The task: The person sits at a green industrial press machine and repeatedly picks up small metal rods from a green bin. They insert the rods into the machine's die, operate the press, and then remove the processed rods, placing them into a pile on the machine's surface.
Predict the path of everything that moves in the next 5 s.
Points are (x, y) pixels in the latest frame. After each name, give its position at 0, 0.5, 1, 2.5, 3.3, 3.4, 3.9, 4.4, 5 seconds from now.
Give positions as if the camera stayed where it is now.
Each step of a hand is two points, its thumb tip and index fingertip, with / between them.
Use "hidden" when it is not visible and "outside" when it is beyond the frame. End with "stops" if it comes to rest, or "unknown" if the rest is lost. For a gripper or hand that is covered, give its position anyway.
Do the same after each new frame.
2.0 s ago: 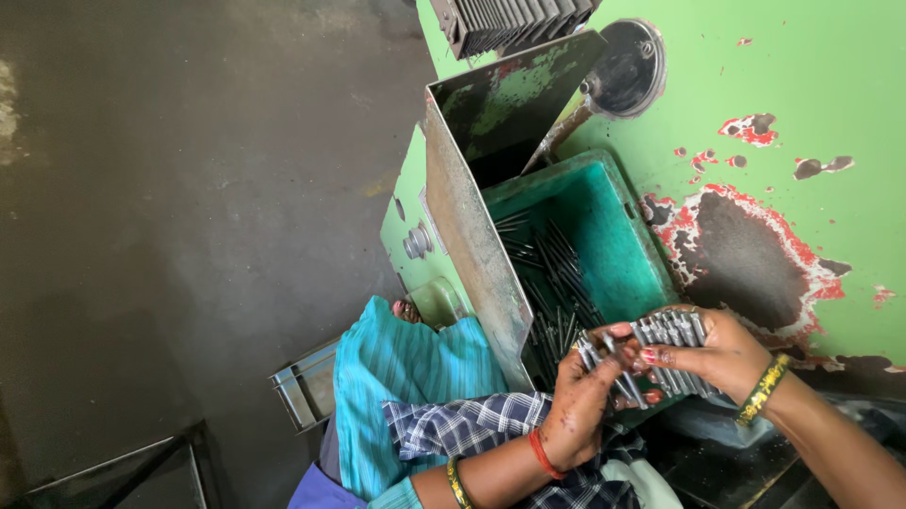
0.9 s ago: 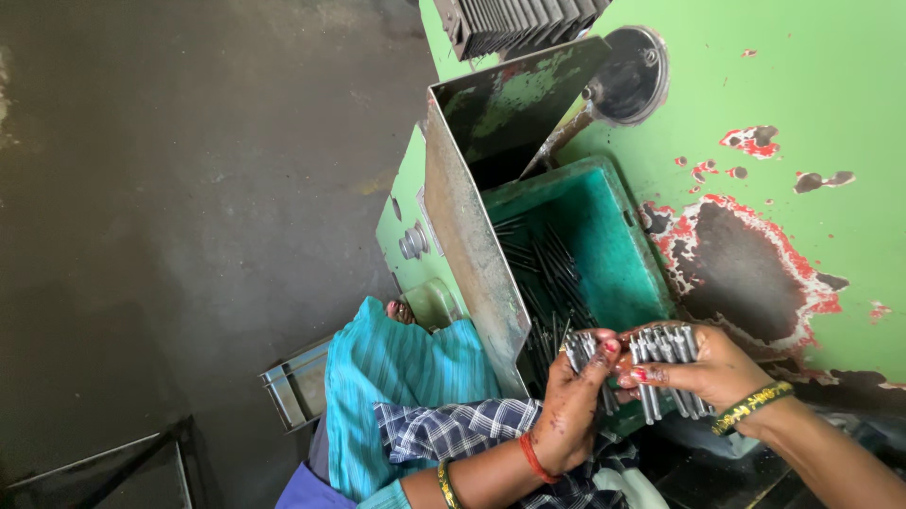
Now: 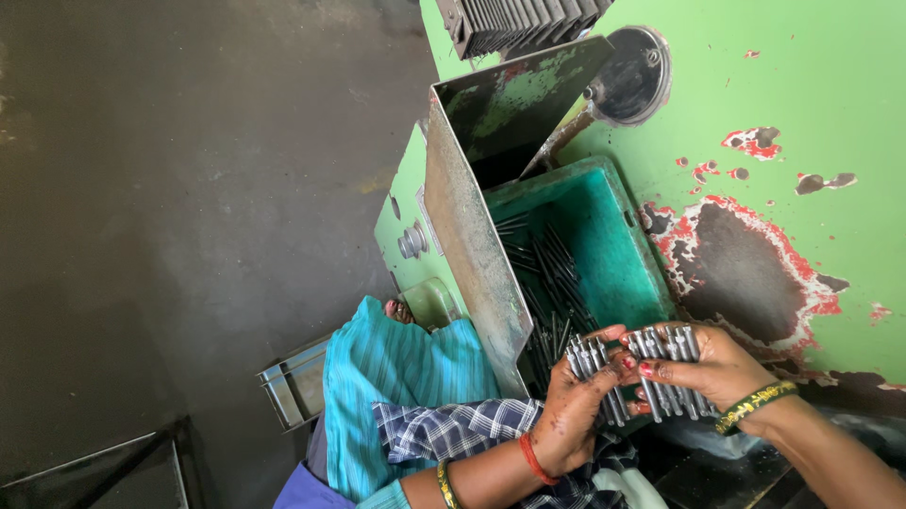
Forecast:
bundle of small metal rods: (637, 372) (642, 384) (617, 404) (615, 380) (648, 370) (649, 370) (620, 365) (669, 472) outside
left hand: (620, 364)/(622, 332) (616, 364)/(627, 345) (620, 366)/(645, 361) (632, 376)/(645, 346) (630, 366)/(628, 341) (628, 365)/(627, 341) (641, 356)/(626, 336) (701, 461)/(697, 435) outside
right hand: (649, 368)/(631, 353) (666, 378)/(649, 349) (686, 413)/(641, 387) (675, 444)/(639, 411) (687, 364)/(647, 328) (684, 369)/(645, 329) (631, 371)/(618, 326) (696, 478)/(685, 411) outside

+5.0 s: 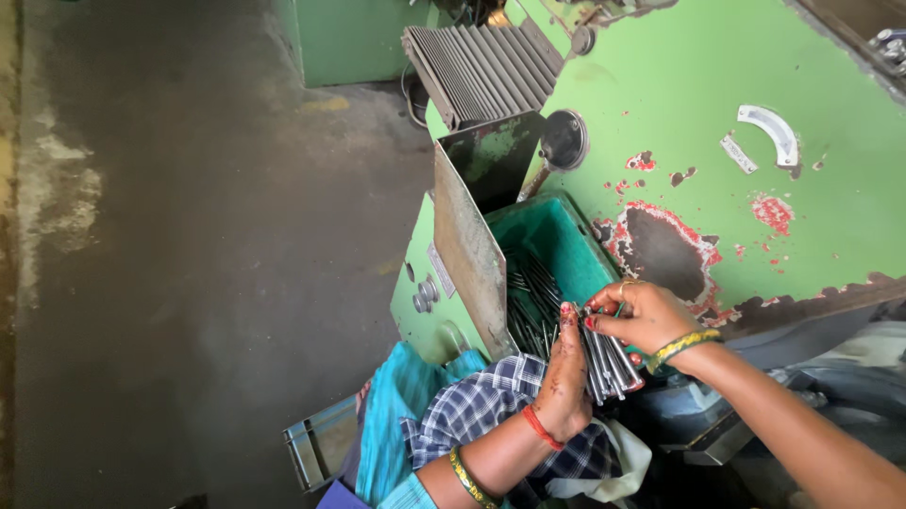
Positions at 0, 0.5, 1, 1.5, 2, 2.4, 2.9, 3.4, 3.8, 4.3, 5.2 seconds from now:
bundle of small metal rods: (604, 361) (632, 388) (900, 315) (713, 286) (651, 384) (712, 409) (707, 401) (690, 407) (689, 417) (711, 402) (706, 411)
left hand: (563, 308)/(610, 314) (650, 339)/(651, 335) outside (737, 263)/(740, 262) (672, 381)/(667, 387) (742, 423)/(737, 429) (744, 414)/(738, 414) (715, 410)/(708, 419) (717, 420)/(713, 433) (731, 404)/(731, 407) (731, 421)/(729, 422)
right hand: (592, 323)/(589, 309) (674, 470)/(687, 422) (891, 284)/(847, 260) (863, 310)/(808, 298) (787, 430)/(780, 397) (777, 398)/(761, 382) (720, 451)/(760, 375) (742, 435)/(734, 402) (744, 434)/(736, 410) (748, 436)/(739, 418) (749, 421)/(736, 399)

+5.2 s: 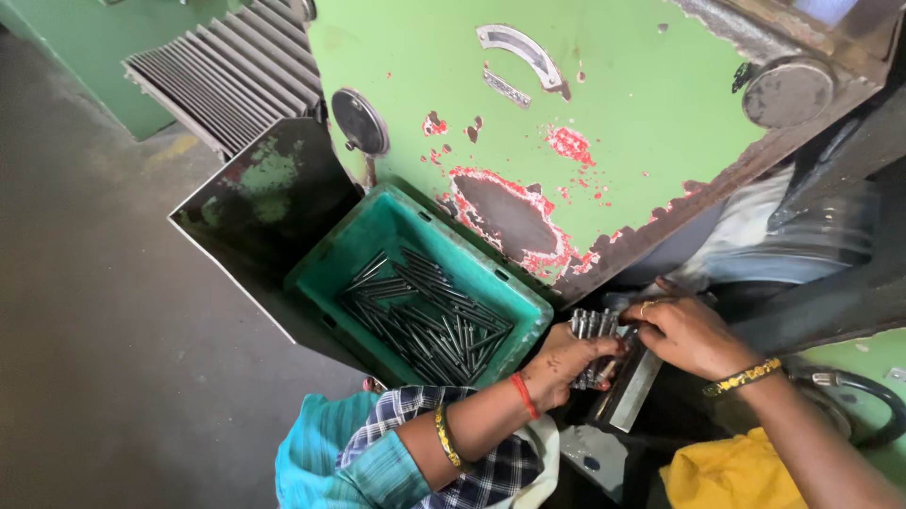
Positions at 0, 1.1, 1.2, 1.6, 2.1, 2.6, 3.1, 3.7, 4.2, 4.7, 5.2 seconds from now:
bundle of small metal rods: (595, 345) (581, 339) (581, 339) (585, 348) (592, 357) (598, 363) (594, 358) (586, 355) (588, 358) stops
left hand: (619, 345)/(619, 346) (599, 328)/(600, 334) (598, 327)/(600, 334) (607, 335)/(609, 345) (614, 355)/(614, 356) (626, 372)/(615, 368) (629, 376)/(614, 365) (601, 340)/(604, 350) (606, 347)/(607, 360) (614, 366)/(612, 361) (630, 374)/(614, 366)
right hand: (641, 331)/(625, 312) (622, 391)/(629, 348) (617, 386)/(624, 337) (625, 370)/(621, 338) (632, 354)/(628, 337) (640, 339)/(629, 326) (639, 331)/(622, 319) (617, 386)/(622, 335) (626, 366)/(626, 344) (638, 345)/(626, 330) (643, 332)/(623, 322)

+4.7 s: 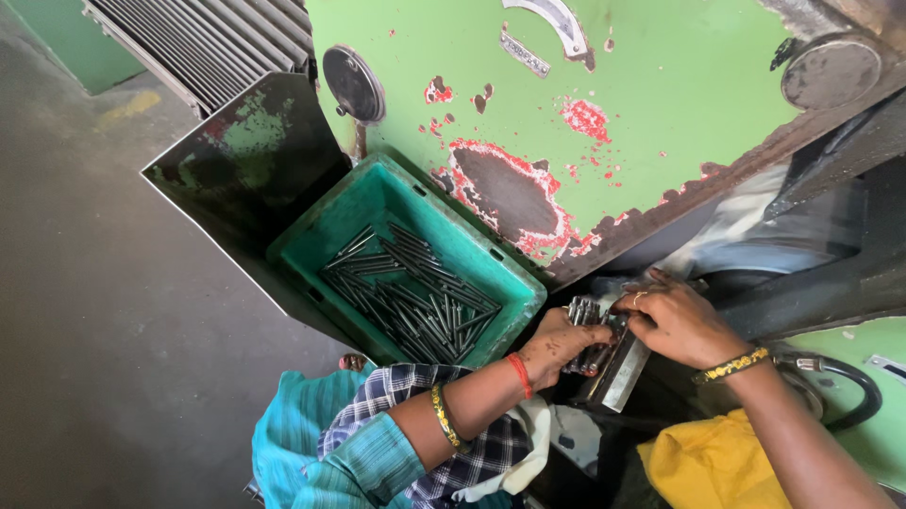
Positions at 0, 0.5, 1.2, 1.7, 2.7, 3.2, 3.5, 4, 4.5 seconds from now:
bundle of small metal rods: (589, 334) (590, 330) (580, 324) (583, 331) (593, 332) (584, 326) (576, 320) (583, 327) (589, 336)
left hand: (610, 337)/(608, 333) (626, 345)/(610, 338) (598, 311)/(598, 319) (602, 319)/(606, 326) (630, 345)/(616, 339) (605, 314)/(605, 323) (590, 305)/(595, 311) (599, 313)/(603, 320) (614, 337)/(613, 336)
right hand: (631, 319)/(620, 305) (637, 307)/(618, 297) (615, 357)/(619, 291) (623, 339)/(612, 295) (640, 310)/(622, 288) (614, 372)/(620, 294) (617, 353)/(619, 290) (624, 336)/(616, 295) (635, 319)/(620, 290)

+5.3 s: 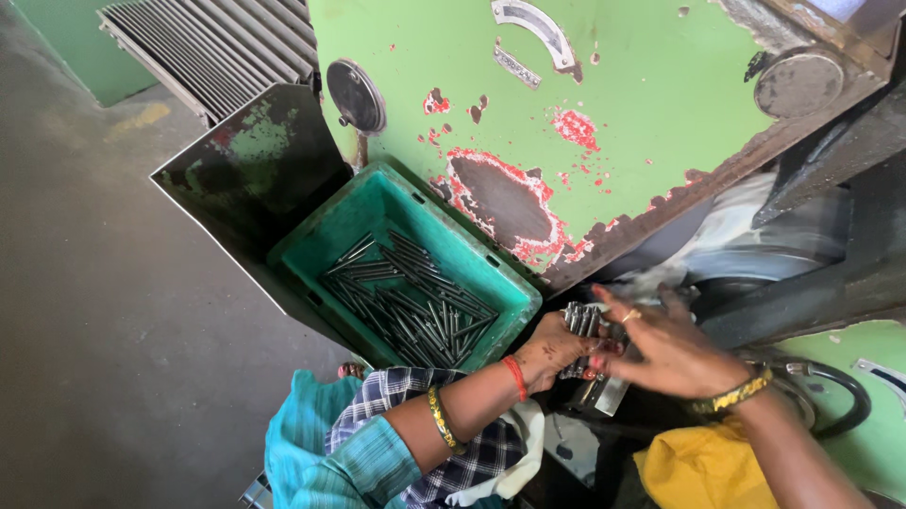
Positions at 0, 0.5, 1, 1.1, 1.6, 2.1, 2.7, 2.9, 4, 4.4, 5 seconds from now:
left hand: (605, 346)/(606, 337) (588, 320)/(590, 323) (594, 327)/(597, 335) (596, 328)/(598, 336) (609, 347)/(607, 340) (612, 346)/(607, 339) (585, 317)/(590, 325) (583, 314)/(590, 321) (611, 346)/(607, 341) (618, 351)/(607, 343) (585, 315)/(591, 319)
right hand: (597, 362)/(597, 282) (609, 357)/(611, 292) (613, 343)/(610, 292) (616, 338)/(611, 291) (628, 323)/(615, 292) (607, 349)/(601, 287) (607, 355)/(614, 291) (610, 350)/(614, 292) (631, 320)/(611, 291) (614, 331)/(608, 282) (603, 371)/(607, 282)

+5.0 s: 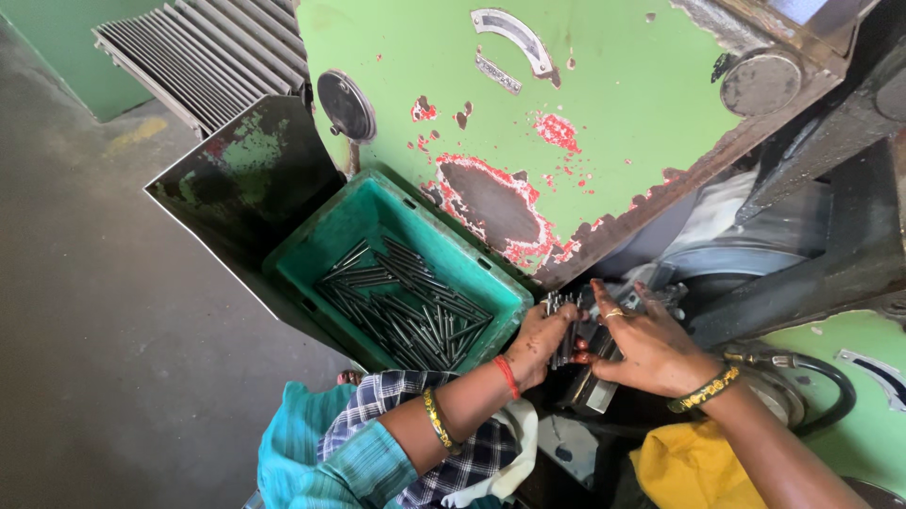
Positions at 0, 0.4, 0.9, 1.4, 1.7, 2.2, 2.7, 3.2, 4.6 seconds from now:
left hand: (575, 312)/(581, 316) (571, 306)/(578, 313) (584, 320)/(592, 332) (596, 333)/(595, 335) (600, 341)/(598, 336) (596, 348)/(598, 336) (574, 314)/(574, 317) (577, 311)/(580, 313) (603, 346)/(594, 338)
right hand: (594, 368)/(595, 277) (601, 358)/(599, 282) (609, 339)/(607, 293) (614, 323)/(595, 286) (620, 317)/(596, 286) (590, 353)/(594, 276) (598, 358)/(598, 275) (603, 343)/(599, 282) (584, 375)/(591, 270)

